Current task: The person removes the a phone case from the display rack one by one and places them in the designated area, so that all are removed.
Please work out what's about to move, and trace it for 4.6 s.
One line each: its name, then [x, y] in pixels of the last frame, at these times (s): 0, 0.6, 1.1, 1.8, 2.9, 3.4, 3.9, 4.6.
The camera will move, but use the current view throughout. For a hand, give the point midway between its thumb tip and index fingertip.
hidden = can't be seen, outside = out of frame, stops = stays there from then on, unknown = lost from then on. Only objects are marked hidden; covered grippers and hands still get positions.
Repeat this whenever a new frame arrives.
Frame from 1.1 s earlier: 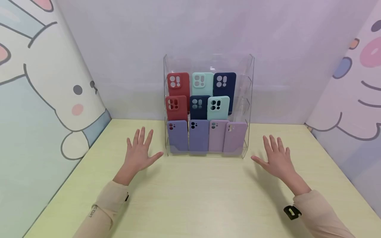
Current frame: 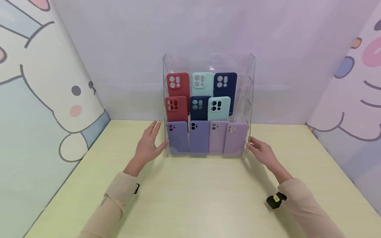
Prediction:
blue-violet phone case: [178, 138] [179, 137] [179, 139] [178, 137] [162, 138] [150, 145] [138, 152] [127, 161]
left hand: [162, 132] [168, 126] [168, 127] [168, 127] [149, 129] [134, 136] [120, 143] [109, 151]

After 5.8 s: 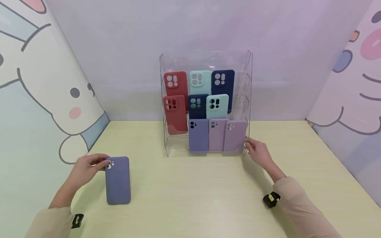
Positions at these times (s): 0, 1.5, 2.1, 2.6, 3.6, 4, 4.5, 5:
blue-violet phone case: [118, 180] [122, 190] [119, 186] stops
left hand: [105, 162] [116, 172] [114, 171] [115, 162] [137, 157] [147, 152] [157, 143] [165, 136]

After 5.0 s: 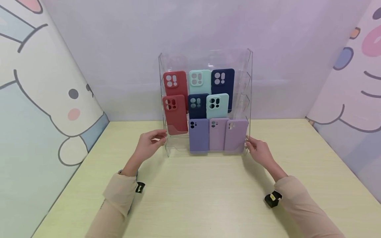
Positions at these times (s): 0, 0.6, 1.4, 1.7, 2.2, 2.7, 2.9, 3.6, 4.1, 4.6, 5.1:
blue-violet phone case: [199, 136] [199, 136] [199, 136] [199, 136] [199, 136] [199, 136] [199, 136] [197, 135] [194, 139] [190, 148] [181, 152]
left hand: [165, 136] [175, 127] [186, 125] [189, 124] [190, 124] [191, 126] [191, 126] [189, 125] [187, 130] [183, 139] [174, 145]

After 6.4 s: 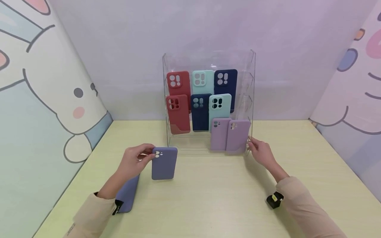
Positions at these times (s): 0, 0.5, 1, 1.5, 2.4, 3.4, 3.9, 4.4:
blue-violet phone case: [164, 163] [158, 170] [152, 177] [149, 180] [146, 182] [147, 184] stops
left hand: [154, 155] [147, 160] [141, 163] [137, 165] [138, 164] [140, 166] [139, 162] [146, 158]

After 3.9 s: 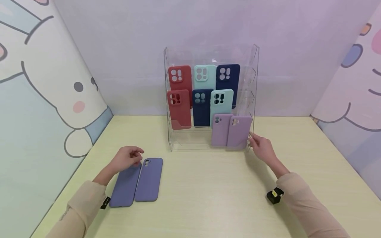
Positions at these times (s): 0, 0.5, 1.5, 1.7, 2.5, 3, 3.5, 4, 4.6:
left hand: [140, 157] [147, 153] [172, 142] [177, 141] [196, 131] [204, 126] [210, 122] [215, 120] [216, 118]

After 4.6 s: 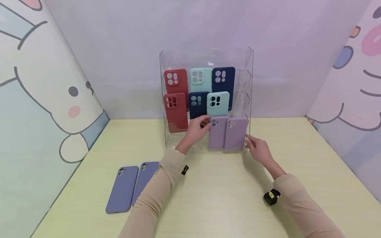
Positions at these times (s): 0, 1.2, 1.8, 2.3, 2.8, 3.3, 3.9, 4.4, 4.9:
lilac phone case: [218, 133] [216, 132] [213, 128] [212, 127] [210, 129] [208, 131] [202, 134] [197, 140] [190, 146]
left hand: [212, 121] [210, 120] [207, 118] [204, 117] [202, 119] [199, 121] [193, 125] [188, 131] [182, 139]

